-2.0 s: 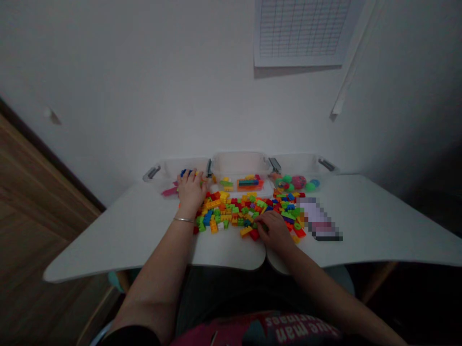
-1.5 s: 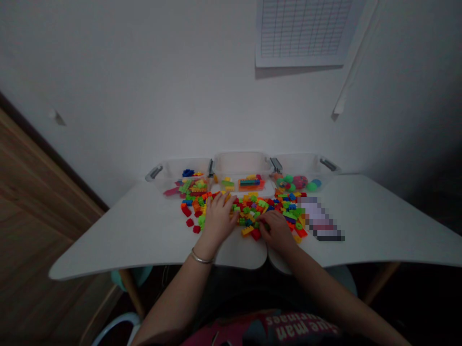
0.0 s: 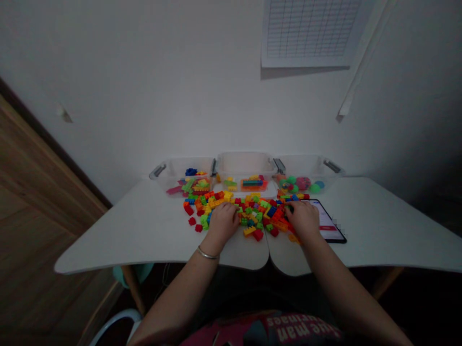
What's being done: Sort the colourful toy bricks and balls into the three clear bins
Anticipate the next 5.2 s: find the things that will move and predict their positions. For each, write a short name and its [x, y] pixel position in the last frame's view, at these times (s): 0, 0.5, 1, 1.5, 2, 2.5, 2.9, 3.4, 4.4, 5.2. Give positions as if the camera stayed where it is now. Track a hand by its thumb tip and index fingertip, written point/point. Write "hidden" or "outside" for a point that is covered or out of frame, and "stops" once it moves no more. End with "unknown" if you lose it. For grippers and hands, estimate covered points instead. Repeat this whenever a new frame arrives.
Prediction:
thin green brick: hidden [255, 215] [245, 219] [218, 200] [195, 176] hidden hidden hidden hidden hidden
left hand: [235, 215]/[239, 213] [245, 216]/[249, 215] [249, 223]/[248, 220] [224, 201]/[220, 198] [196, 177]/[194, 173] [209, 176]/[210, 174] [212, 183]/[210, 172] [226, 197]/[225, 183] [234, 212]/[236, 209] [233, 211]/[235, 207]
right hand: [287, 207]/[287, 205] [258, 218]/[258, 216] [252, 227]/[250, 228] [254, 224]/[252, 223] [255, 224]/[254, 224] [254, 227]/[253, 227] [255, 225]/[253, 227] [257, 223]/[253, 224] [299, 221]/[297, 217] [298, 226]/[295, 224]

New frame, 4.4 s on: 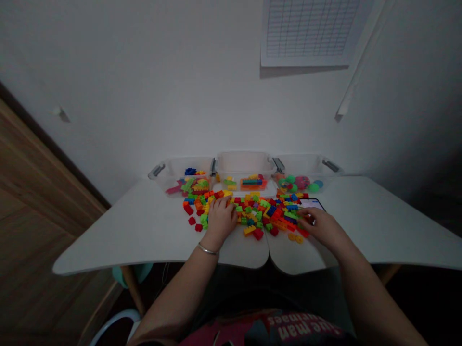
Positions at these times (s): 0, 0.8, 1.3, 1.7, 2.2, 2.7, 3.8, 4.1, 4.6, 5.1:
small green brick: [302, 216] [299, 223] [299, 215] [285, 216] [268, 217] [251, 219] [197, 176] hidden hidden hidden
left hand: [234, 211]/[236, 208] [233, 210]/[236, 207] [233, 210]/[236, 208] [234, 210]/[236, 208] [236, 208]/[238, 203] [248, 220]/[250, 217] [198, 175]/[195, 177] [198, 175]/[197, 176] [208, 180]/[207, 173] [229, 205]/[231, 202]
right hand: [299, 219]/[297, 215] [298, 224]/[295, 223] [296, 215]/[293, 213] [287, 207]/[283, 206] [270, 209]/[271, 211] [254, 221]/[253, 225] [261, 220]/[255, 217] stops

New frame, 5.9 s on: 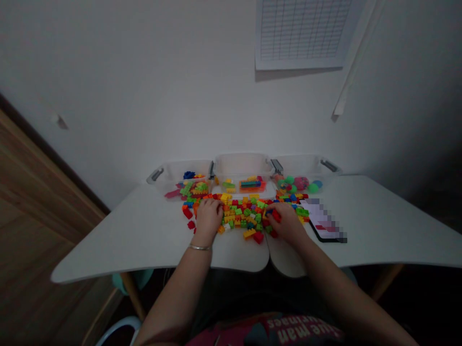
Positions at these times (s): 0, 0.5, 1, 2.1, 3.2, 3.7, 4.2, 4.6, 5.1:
small flat orange-yellow brick: hidden [292, 238] [290, 236] [282, 217] [240, 204] [241, 206] [227, 204] [202, 179] [205, 180]
left hand: [220, 207]/[222, 206] [221, 207]/[223, 206] [220, 207]/[223, 206] [218, 204]/[222, 200] [240, 217]/[240, 213] [238, 216]/[240, 213] [226, 206]/[230, 203] [199, 178]/[204, 174] [200, 179]/[204, 177]
right hand: [270, 215]/[266, 212] [292, 232]/[293, 231] [293, 241]/[289, 238] [283, 220]/[282, 216] [240, 207]/[239, 201] [241, 211]/[241, 204] [246, 214]/[243, 208] [247, 213]/[241, 208] [246, 216]/[240, 211]

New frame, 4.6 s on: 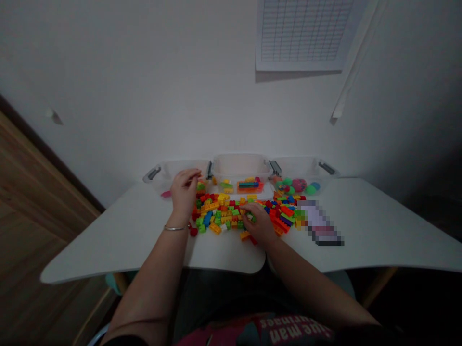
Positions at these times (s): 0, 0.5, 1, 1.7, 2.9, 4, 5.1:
small flat orange-yellow brick: hidden hidden hidden [239, 211] [197, 177] hidden hidden
long yellow brick: [245, 235] [245, 235] [245, 235] [245, 235] [245, 235] [248, 235] [242, 210]
left hand: [196, 178]/[202, 175] [198, 179]/[201, 177] [205, 182]/[206, 174] [243, 213]/[241, 213] [195, 179]/[198, 179] [245, 238]/[242, 235] [239, 213]/[236, 207]
right hand: [244, 215]/[239, 209] [243, 218]/[237, 212] [245, 213]/[243, 207] [244, 216]/[241, 213] [250, 211]/[243, 215] [255, 209]/[246, 210] [247, 212]/[245, 208]

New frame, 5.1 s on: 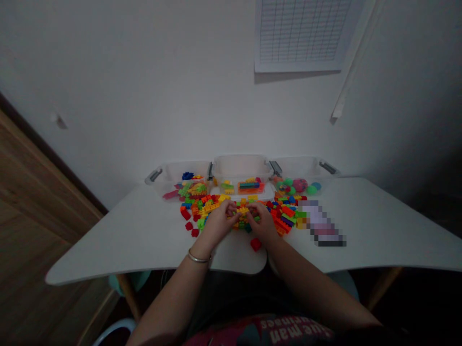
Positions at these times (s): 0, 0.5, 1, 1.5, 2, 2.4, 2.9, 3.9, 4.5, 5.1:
long yellow brick: [243, 210] [253, 202] [252, 201] [259, 186] [250, 179] stops
red brick: [256, 244] [256, 244] [249, 232] [227, 204] [223, 206] [223, 206] [229, 205] [237, 209] [245, 205] [262, 169]
left hand: [239, 214]/[237, 208] [257, 252]/[258, 244] [252, 235]/[252, 232] [232, 205]/[234, 200] [228, 204]/[230, 202] [227, 203]/[229, 201] [232, 207]/[232, 199] [235, 214]/[237, 203] [232, 210]/[233, 204] [228, 207]/[231, 203]
right hand: [247, 213]/[246, 209] [258, 204]/[258, 199] [257, 204]/[258, 199] [266, 185]/[267, 180] [254, 170]/[250, 172] [251, 172]/[249, 173] [246, 200]/[244, 194] [238, 212]/[237, 209] [242, 209]/[241, 203] [261, 171]/[259, 165]

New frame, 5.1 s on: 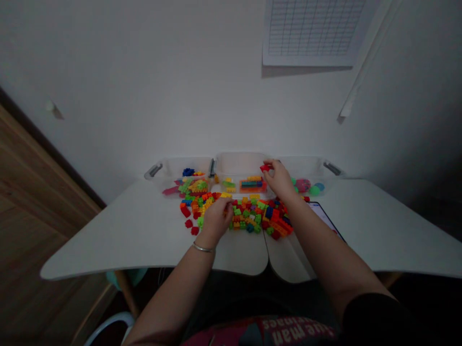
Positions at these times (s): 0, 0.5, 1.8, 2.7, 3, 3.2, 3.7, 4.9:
red brick: [266, 167] [262, 179] [263, 181] [263, 181] [263, 181] [263, 181] hidden hidden
lime green brick: hidden hidden hidden [266, 191] [270, 172] [270, 161] [260, 178] [262, 179]
right hand: [265, 170]/[263, 163] [260, 175]/[258, 179] [265, 207]/[255, 205] [264, 193]/[265, 187] [269, 174]/[268, 168] [267, 165]/[265, 158] [259, 171]/[259, 176] [248, 216]/[241, 209]

